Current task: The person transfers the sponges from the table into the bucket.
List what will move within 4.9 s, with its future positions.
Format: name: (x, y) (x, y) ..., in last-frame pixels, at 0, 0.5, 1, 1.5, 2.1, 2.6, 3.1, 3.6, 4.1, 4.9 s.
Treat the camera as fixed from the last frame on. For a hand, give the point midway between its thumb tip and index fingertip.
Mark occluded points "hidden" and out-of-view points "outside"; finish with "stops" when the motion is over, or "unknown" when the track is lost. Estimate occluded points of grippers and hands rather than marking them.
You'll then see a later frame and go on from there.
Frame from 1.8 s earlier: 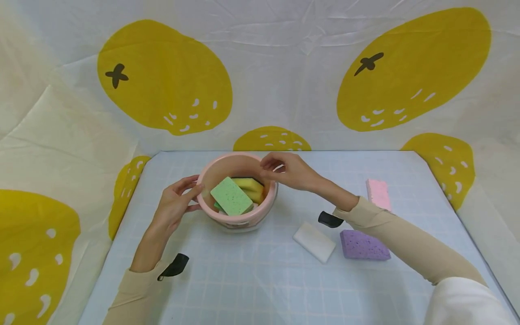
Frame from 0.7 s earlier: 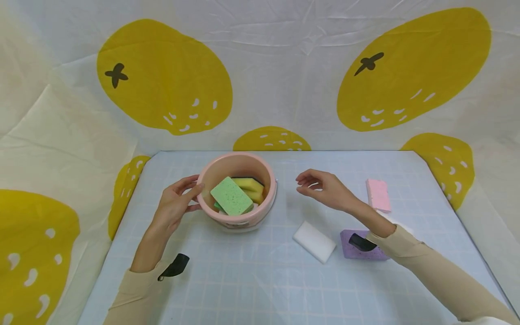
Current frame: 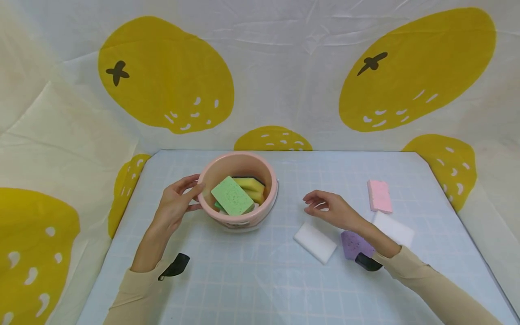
white sponge: (315, 243) (315, 243) (315, 243) (315, 243) (314, 239) (313, 228) (310, 217) (300, 202) (279, 185) (253, 173)
right hand: (305, 207) (307, 223) (308, 233) (306, 232) (310, 224) (311, 212) (308, 198) (299, 183) (280, 164) (254, 154)

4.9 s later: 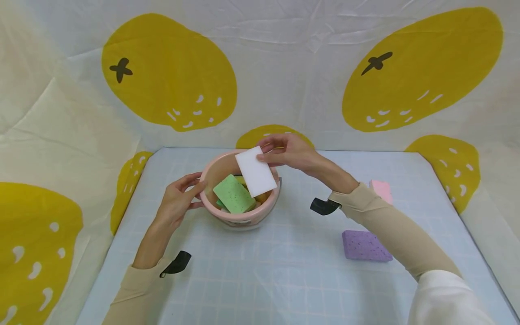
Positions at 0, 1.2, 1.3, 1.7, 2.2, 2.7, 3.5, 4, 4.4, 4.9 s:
white sponge: (256, 172) (233, 191) stops
right hand: (257, 153) (229, 175) (229, 177) (229, 181) (234, 176) (245, 174) (272, 168) (293, 169) (309, 173) (327, 185)

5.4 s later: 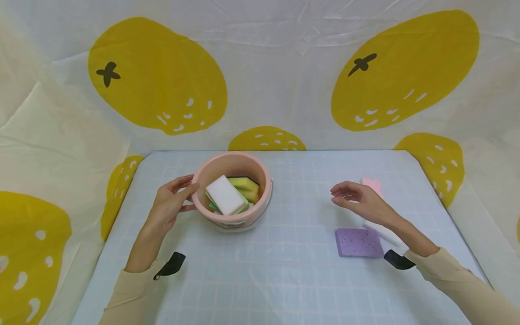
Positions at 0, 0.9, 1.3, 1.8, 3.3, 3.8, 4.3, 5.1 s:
purple sponge: (359, 243) (359, 243) (359, 244) (357, 243) (337, 224) (325, 212) (309, 200) (282, 173)
right hand: (334, 198) (345, 227) (345, 237) (345, 234) (337, 208) (326, 194) (312, 181) (285, 154)

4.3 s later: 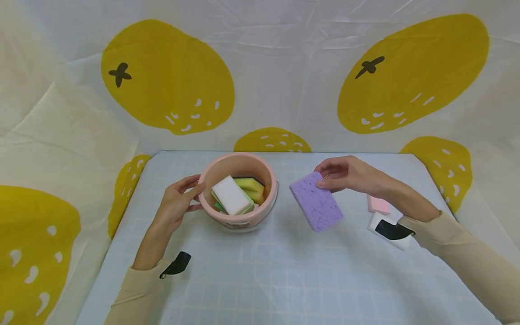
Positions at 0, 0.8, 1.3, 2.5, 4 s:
purple sponge: (316, 201) (289, 174) (268, 165) (249, 178) (245, 180)
right hand: (319, 182) (292, 155) (272, 146) (247, 160) (266, 162)

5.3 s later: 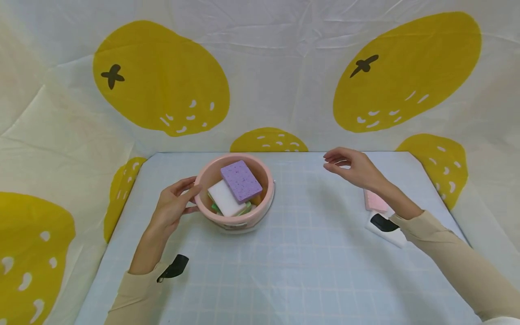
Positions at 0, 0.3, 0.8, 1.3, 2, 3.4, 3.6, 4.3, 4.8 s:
pink sponge: (375, 199) (375, 199) (375, 199) (375, 199) (375, 195) (369, 188) (368, 186) (355, 177) (343, 171)
right hand: (326, 163) (338, 167) (355, 174) (368, 179) (380, 190) (379, 182) (378, 180) (365, 172) (353, 165)

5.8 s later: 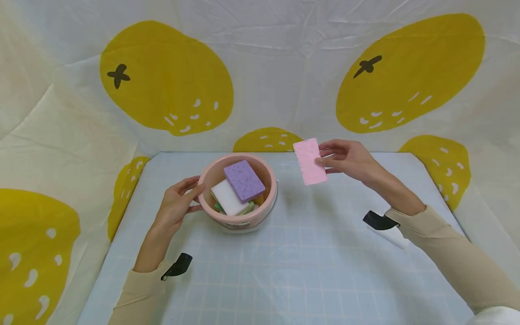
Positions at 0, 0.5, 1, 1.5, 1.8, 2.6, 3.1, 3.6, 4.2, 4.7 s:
pink sponge: (310, 162) (285, 163) (261, 167) (243, 179) (232, 189) (226, 194) stops
right hand: (318, 156) (290, 156) (267, 160) (246, 171) (235, 180) (225, 187) (239, 181) (258, 176) (295, 167) (317, 171)

